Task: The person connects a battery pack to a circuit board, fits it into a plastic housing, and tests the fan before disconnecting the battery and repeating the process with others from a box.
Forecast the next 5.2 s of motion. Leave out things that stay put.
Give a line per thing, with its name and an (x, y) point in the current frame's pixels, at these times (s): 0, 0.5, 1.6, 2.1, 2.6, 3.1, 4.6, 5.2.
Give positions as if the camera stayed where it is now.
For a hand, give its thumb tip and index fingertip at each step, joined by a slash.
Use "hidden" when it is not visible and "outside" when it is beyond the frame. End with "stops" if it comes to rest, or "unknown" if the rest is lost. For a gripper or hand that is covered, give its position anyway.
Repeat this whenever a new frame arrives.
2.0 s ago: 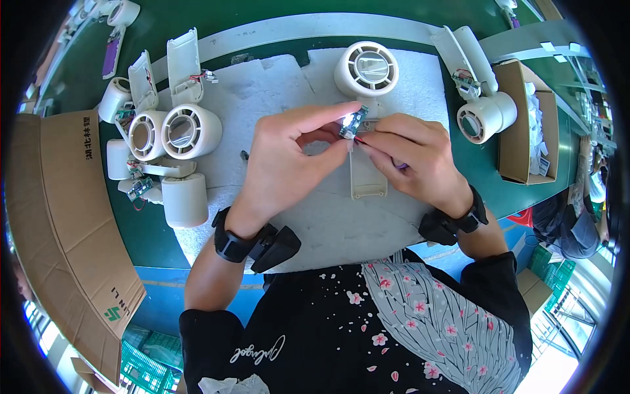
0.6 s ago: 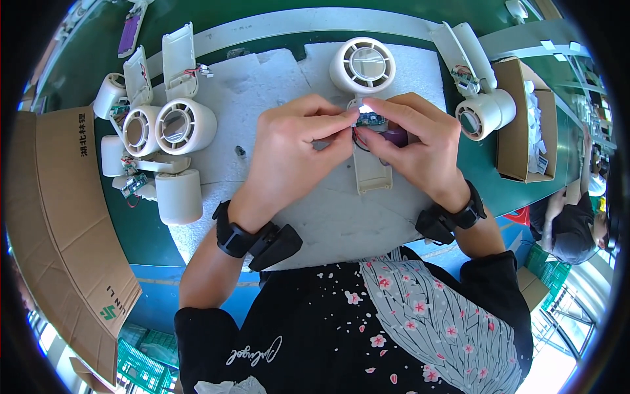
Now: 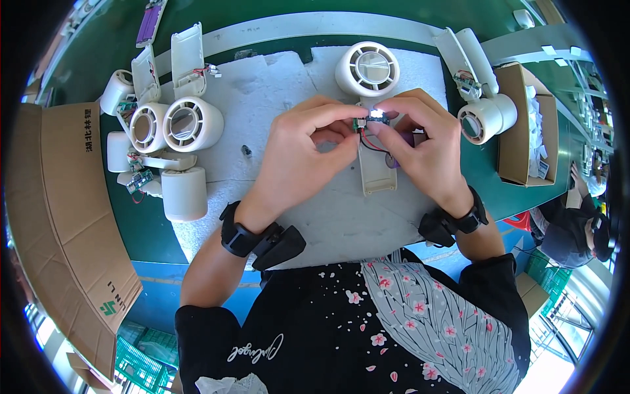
white handheld fan with open handle: (372, 105) (372, 105) (370, 106) (369, 106) (356, 96) stops
small green circuit board: (372, 120) (372, 125) (369, 128) (372, 128) (359, 115) stops
purple battery pack: (405, 145) (412, 137) (410, 135) (409, 147) (406, 130) (401, 131) (404, 122) (412, 166)
left hand: (356, 141)/(366, 112) (362, 145)/(366, 111) (360, 141)/(371, 117) (355, 140)/(378, 115) (348, 129)/(367, 104) (351, 129)/(369, 103) (346, 127)/(364, 101) (342, 132)/(363, 100)
right hand: (377, 127)/(379, 106) (387, 132)/(381, 114) (381, 126)/(380, 110) (388, 160)/(385, 120) (403, 142)/(407, 113) (420, 143)/(420, 136) (456, 128)/(460, 86) (426, 202)/(382, 125)

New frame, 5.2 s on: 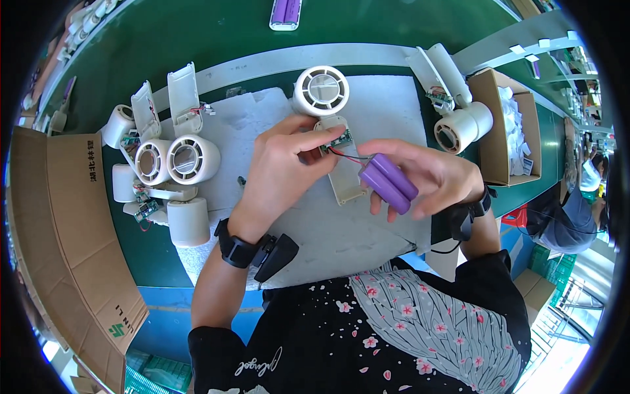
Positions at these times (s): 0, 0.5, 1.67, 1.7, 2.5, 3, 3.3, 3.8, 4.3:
white handheld fan with open handle: (332, 124) (332, 124) (331, 123) (332, 123) (329, 107) outside stops
purple battery pack: (388, 183) (376, 185) (346, 171) (346, 171) (346, 148) (405, 11) stops
white handheld fan with open handle: hidden hidden hidden hidden outside outside outside outside (363, 89)
left hand: (325, 158)/(342, 127) (333, 158)/(343, 130) (338, 171)/(346, 130) (338, 172)/(346, 129) (335, 156)/(336, 111) (334, 150)/(337, 126) (346, 150)/(346, 136) (362, 145)/(357, 140) (104, 370)/(93, 364)
right hand: (403, 214)/(358, 149) (394, 222)/(358, 155) (360, 200)/(353, 170) (359, 199)/(352, 166) (354, 174)/(334, 127) outside outside outside (397, 118)/(385, 80)

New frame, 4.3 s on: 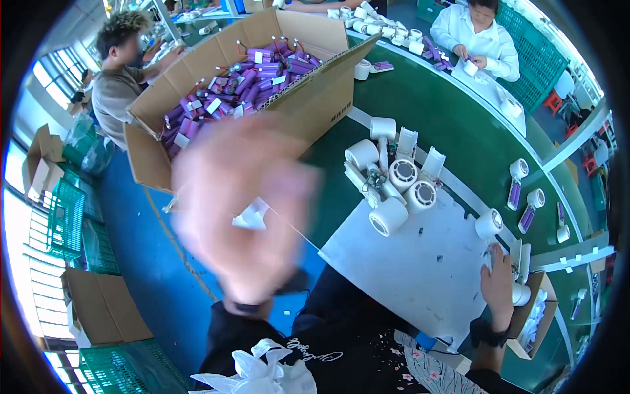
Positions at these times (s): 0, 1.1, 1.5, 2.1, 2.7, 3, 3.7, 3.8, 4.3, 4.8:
white handheld fan with open handle: (491, 236) (486, 250) stops
bunch of purple battery packs: hidden hidden hidden hidden hidden hidden (247, 112) (250, 109) (256, 104) (264, 94)
large cardboard box flap: (300, 91) (274, 167) (282, 160) (283, 159) (279, 160) (284, 162) (279, 170) (280, 166) stops
left hand: (315, 186)/(300, 168) (257, 204)/(216, 142) (234, 174)/(188, 136) (235, 156)/(191, 134) (232, 154)/(195, 122) (231, 141)/(197, 117) (247, 151)/(210, 111) (251, 146)/(214, 105) (279, 131)/(235, 93) (277, 113)/(239, 92)
right hand: (484, 267)/(493, 243) (254, 85)/(284, 54) (241, 106)/(270, 85) (235, 101)/(263, 81) (236, 90)/(253, 90) (237, 90)/(253, 84) (242, 83)/(253, 78) unknown

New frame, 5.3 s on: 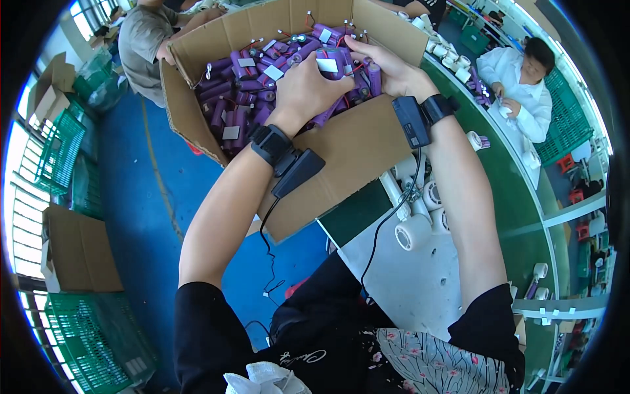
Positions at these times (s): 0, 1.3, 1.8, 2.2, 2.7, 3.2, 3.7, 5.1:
bunch of purple battery packs: (338, 71) (344, 61) (352, 54) (380, 42) (470, 123) (412, 213) (351, 178) (360, 181)
large cardboard box flap: (340, 158) (346, 153) (347, 148) (357, 152) (348, 132) (338, 113) stops
left hand: (353, 86)/(318, 67) (361, 67)/(337, 53) (370, 70)/(347, 47) (397, 74)/(377, 33) (469, 179)/(471, 134) (419, 239)/(416, 203) (362, 177)/(349, 169) (361, 182)/(342, 153)
right hand: (343, 39)/(336, 55) (349, 37)/(338, 45) (367, 28)/(348, 34) (410, 25)/(384, 21) (515, 131)/(475, 107) (444, 202)/(422, 183) (360, 157)/(354, 161) (474, 226)/(469, 223)

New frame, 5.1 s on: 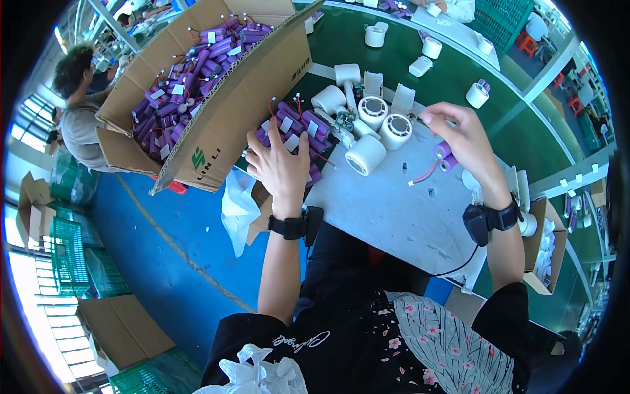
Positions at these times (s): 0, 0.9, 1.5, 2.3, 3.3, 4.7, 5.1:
purple battery pack: (446, 156) (446, 206) hidden hidden (421, 226) (516, 195) (492, 102)
left hand: (302, 137)/(270, 121) (286, 171)/(274, 155) (289, 179)/(283, 165) (289, 184)/(285, 171) (399, 224)/(408, 192) (460, 228)/(468, 201) (467, 213)/(479, 196)
right hand: (425, 119)/(423, 120) (422, 175)/(419, 173) (319, 190)/(308, 173) (328, 199)/(329, 179) (412, 197)/(400, 206) (505, 184)/(502, 184) (478, 102)/(479, 98)

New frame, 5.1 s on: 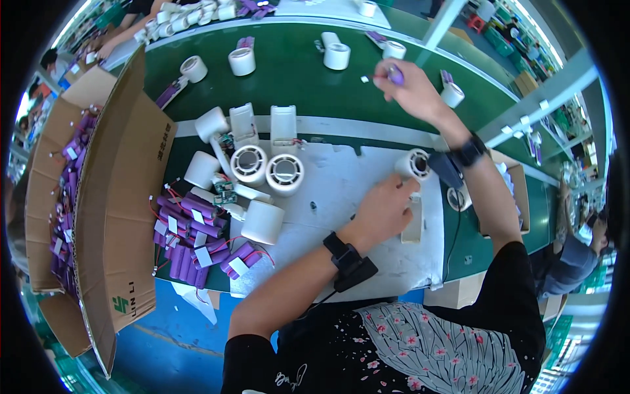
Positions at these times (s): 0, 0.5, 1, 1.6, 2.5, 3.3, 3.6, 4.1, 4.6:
white handheld fan with open handle: (413, 187) (423, 197) (420, 232) (418, 198) (412, 184) stops
purple battery pack: (396, 76) (355, 57) (347, 162) (455, 192) (416, 214) (414, 219) stops
white handheld fan with spoked grille: (335, 51) (345, 53) (325, 152) stops
left hand: (408, 210)/(414, 188) (419, 219)/(423, 203) (421, 224)/(422, 206) (413, 226)/(410, 212) (391, 214)/(393, 198) (394, 216)/(393, 201) (394, 217)/(395, 200) (388, 219)/(395, 201) (381, 209)/(395, 204)
right hand: (377, 83)/(378, 77) (354, 67)/(344, 54) (341, 173)/(327, 153) (440, 195)/(431, 182) (403, 210)/(404, 197) (399, 218)/(402, 209) (399, 218)/(403, 210) (399, 219)/(401, 211) (401, 223)/(401, 215)

